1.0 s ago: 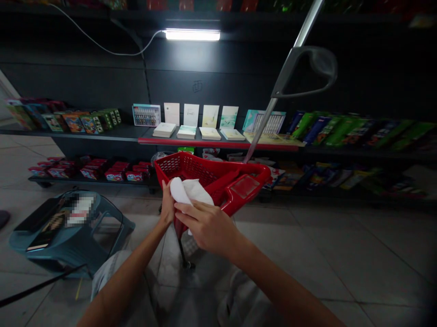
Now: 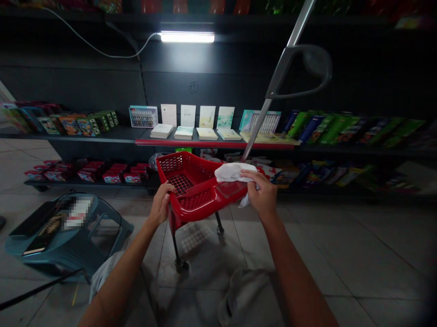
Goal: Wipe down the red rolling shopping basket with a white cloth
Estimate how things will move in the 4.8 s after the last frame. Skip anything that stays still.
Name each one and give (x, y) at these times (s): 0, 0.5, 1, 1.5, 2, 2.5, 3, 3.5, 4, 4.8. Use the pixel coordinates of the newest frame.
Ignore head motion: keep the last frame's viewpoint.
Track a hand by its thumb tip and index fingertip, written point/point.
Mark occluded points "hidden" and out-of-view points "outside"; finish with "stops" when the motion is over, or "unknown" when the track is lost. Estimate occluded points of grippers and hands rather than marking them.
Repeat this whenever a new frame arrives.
red rolling shopping basket: (201, 186) (196, 190) (194, 192) (187, 190) (188, 190) (187, 190) (184, 191) (183, 191) (181, 192) (187, 193)
white cloth: (236, 175) (209, 177) (213, 177) (226, 179) (234, 177) (237, 179) (199, 186) (199, 182) (199, 192) (255, 142)
left hand: (167, 195)/(175, 195) (176, 204)/(182, 203) (184, 207)/(172, 211) (162, 201)/(159, 206) (158, 198)/(155, 206) (158, 198)/(156, 205) (158, 197)/(154, 207) (158, 198)/(154, 207) (157, 198)/(153, 208) (153, 199)/(150, 207)
right hand: (250, 182)/(238, 175) (217, 199)/(203, 190) (224, 191)/(214, 187) (233, 190)/(225, 189) (239, 200)/(231, 187) (248, 200)/(237, 186) (198, 209)/(184, 201) (206, 197)/(199, 194) (197, 200)/(189, 188) (258, 153)/(265, 139)

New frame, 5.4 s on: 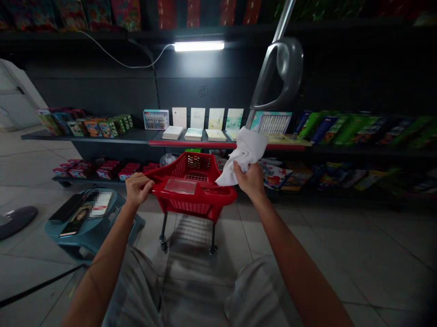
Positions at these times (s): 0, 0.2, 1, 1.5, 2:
white cloth: (244, 153) (246, 153) (244, 150) (245, 147) (181, 179)
left hand: (153, 181)/(153, 190) (157, 181)/(157, 189) (164, 176)/(163, 184) (164, 173)/(163, 181) (164, 168)/(163, 176)
right hand: (234, 163)/(236, 164) (238, 162)/(240, 160) (241, 153)/(247, 148) (242, 152)/(247, 145) (195, 174)/(181, 165)

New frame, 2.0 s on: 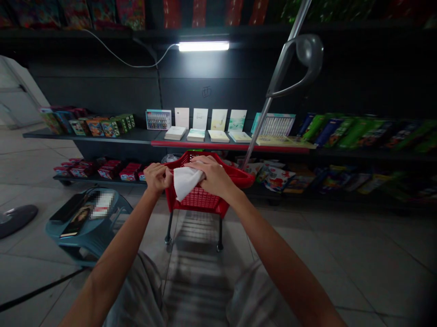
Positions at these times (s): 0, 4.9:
red rolling shopping basket: (200, 185) (206, 166)
white cloth: (186, 181) (217, 190)
left hand: (169, 170)/(167, 178) (181, 132)/(179, 139)
right hand: (200, 176)/(186, 167) (220, 196)/(217, 187)

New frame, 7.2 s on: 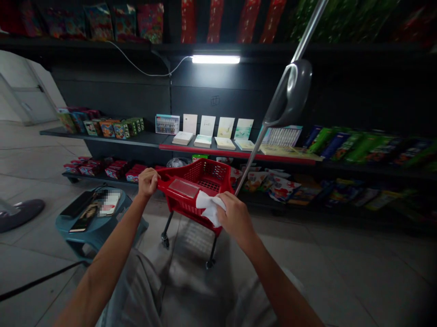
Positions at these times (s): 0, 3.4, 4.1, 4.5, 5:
red rolling shopping basket: (197, 191) hidden (224, 184) (219, 185) (210, 183)
white cloth: (210, 207) (194, 155) (192, 168) (200, 175) (225, 185)
right hand: (220, 204)/(214, 204) (196, 157)/(198, 149) (195, 172)/(195, 169) (206, 182)/(204, 176) (230, 190)/(226, 184)

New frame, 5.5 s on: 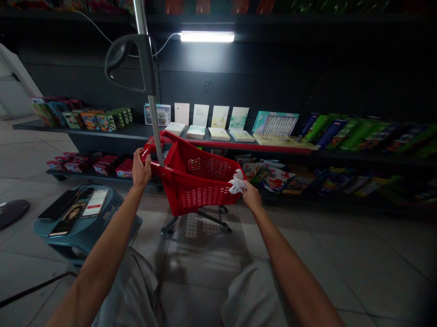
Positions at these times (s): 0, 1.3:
white cloth: (237, 183) (209, 184)
left hand: (148, 159)/(144, 152) (174, 186)/(165, 180)
right hand: (243, 189)/(238, 183) (217, 186)/(210, 180)

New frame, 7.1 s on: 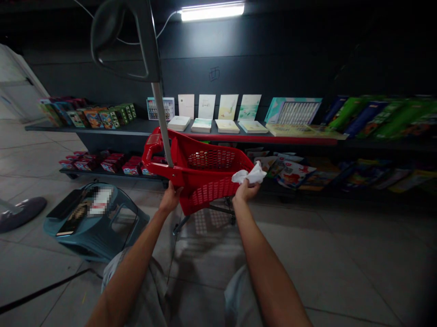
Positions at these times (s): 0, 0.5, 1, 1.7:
red rolling shopping basket: (203, 173) (201, 175) (198, 175) (193, 176)
white cloth: hidden (218, 169) (240, 179) (207, 187)
left hand: (182, 187)/(177, 179) (178, 188)/(172, 180) (170, 188)/(166, 182) (192, 194)/(175, 187)

